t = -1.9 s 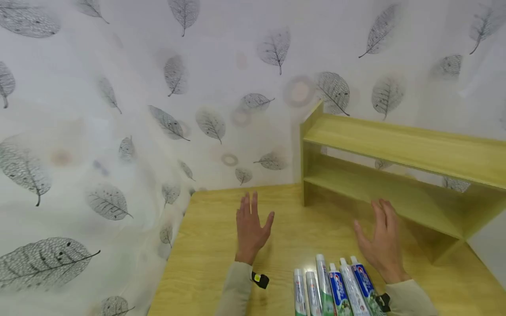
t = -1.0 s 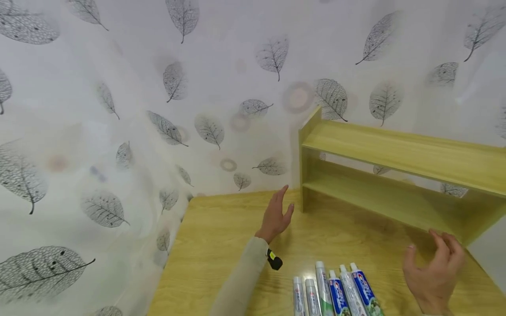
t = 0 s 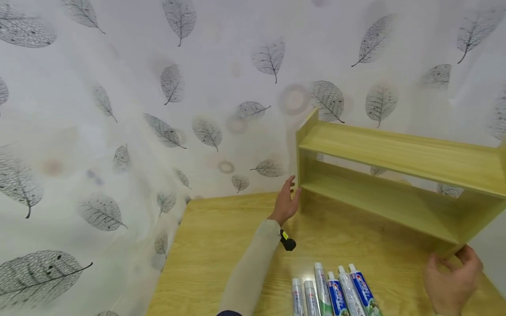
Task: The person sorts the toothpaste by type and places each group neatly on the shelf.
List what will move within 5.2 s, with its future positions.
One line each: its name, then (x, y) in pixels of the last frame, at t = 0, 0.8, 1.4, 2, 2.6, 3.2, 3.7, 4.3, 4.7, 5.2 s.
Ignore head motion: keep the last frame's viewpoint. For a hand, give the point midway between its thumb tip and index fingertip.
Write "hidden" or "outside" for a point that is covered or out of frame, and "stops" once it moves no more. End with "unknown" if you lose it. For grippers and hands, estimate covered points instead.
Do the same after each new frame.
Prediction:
wooden two-tier shelf: (391, 181) (392, 182) (393, 182) (389, 183) (380, 182) (365, 183) (357, 183) (340, 180) (336, 180) (330, 179)
left hand: (297, 182) (304, 181) (303, 178) (300, 181) (292, 187) (281, 195) (276, 199) (262, 204) (260, 206) (256, 208)
right hand: (452, 250) (451, 251) (453, 252) (450, 251) (439, 247) (427, 244) (421, 239) (401, 231) (397, 229) (392, 226)

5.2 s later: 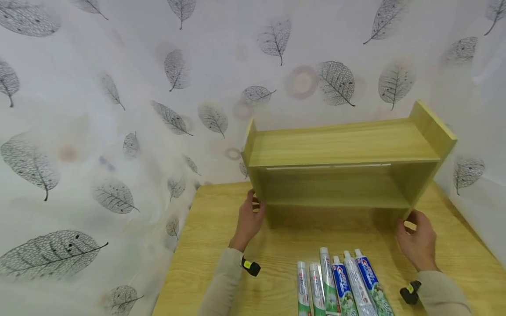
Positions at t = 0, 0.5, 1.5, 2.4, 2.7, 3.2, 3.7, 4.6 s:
wooden two-tier shelf: (338, 167) (332, 167) (324, 169) stops
left hand: (262, 195) (258, 199) (252, 204) stops
right hand: (403, 215) (397, 212) (389, 211) (387, 210) (387, 211) (387, 215) (382, 231) (371, 271)

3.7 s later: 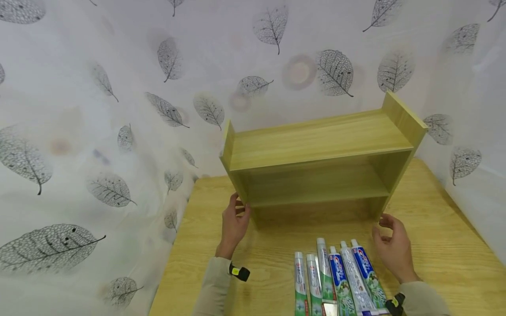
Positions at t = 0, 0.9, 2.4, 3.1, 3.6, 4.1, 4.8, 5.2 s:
blue and green Crest toothpaste tube: (368, 274) (368, 274) (369, 271) (374, 253) (378, 237) (390, 211) (376, 165) (370, 145)
right hand: (378, 222) (367, 261) (371, 283) (377, 265) (384, 251) (396, 224) (386, 178) (379, 153)

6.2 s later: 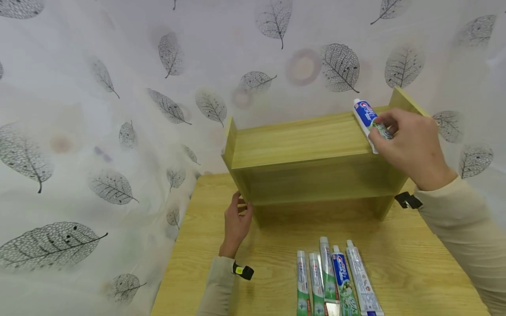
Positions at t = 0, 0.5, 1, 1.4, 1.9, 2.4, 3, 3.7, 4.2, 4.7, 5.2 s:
right hand: (377, 125) (375, 125) (382, 133) (381, 178) (368, 208) (355, 225) (344, 244) (345, 268) (352, 272) (354, 277) (356, 274)

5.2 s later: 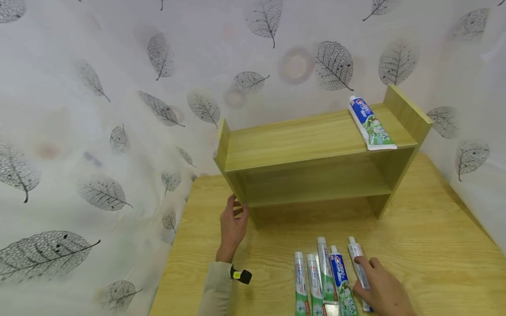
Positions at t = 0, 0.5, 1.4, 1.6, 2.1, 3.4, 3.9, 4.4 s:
blue and green Crest toothpaste tube with white back: (361, 270) (360, 259) (358, 238) (359, 229) (360, 213) (340, 136) (336, 126) (332, 134)
right hand: (354, 273) (354, 263) (353, 246) (355, 240) (361, 229) (343, 153) (324, 146) (328, 131)

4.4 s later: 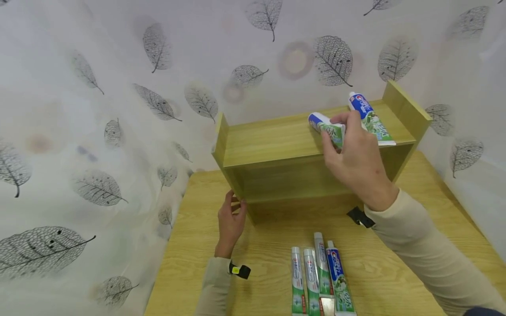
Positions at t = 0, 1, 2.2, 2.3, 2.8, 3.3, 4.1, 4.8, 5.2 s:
right hand: (329, 127) (327, 144) (330, 135) (331, 137) (344, 179) (345, 212) (337, 256) (334, 283) (334, 283)

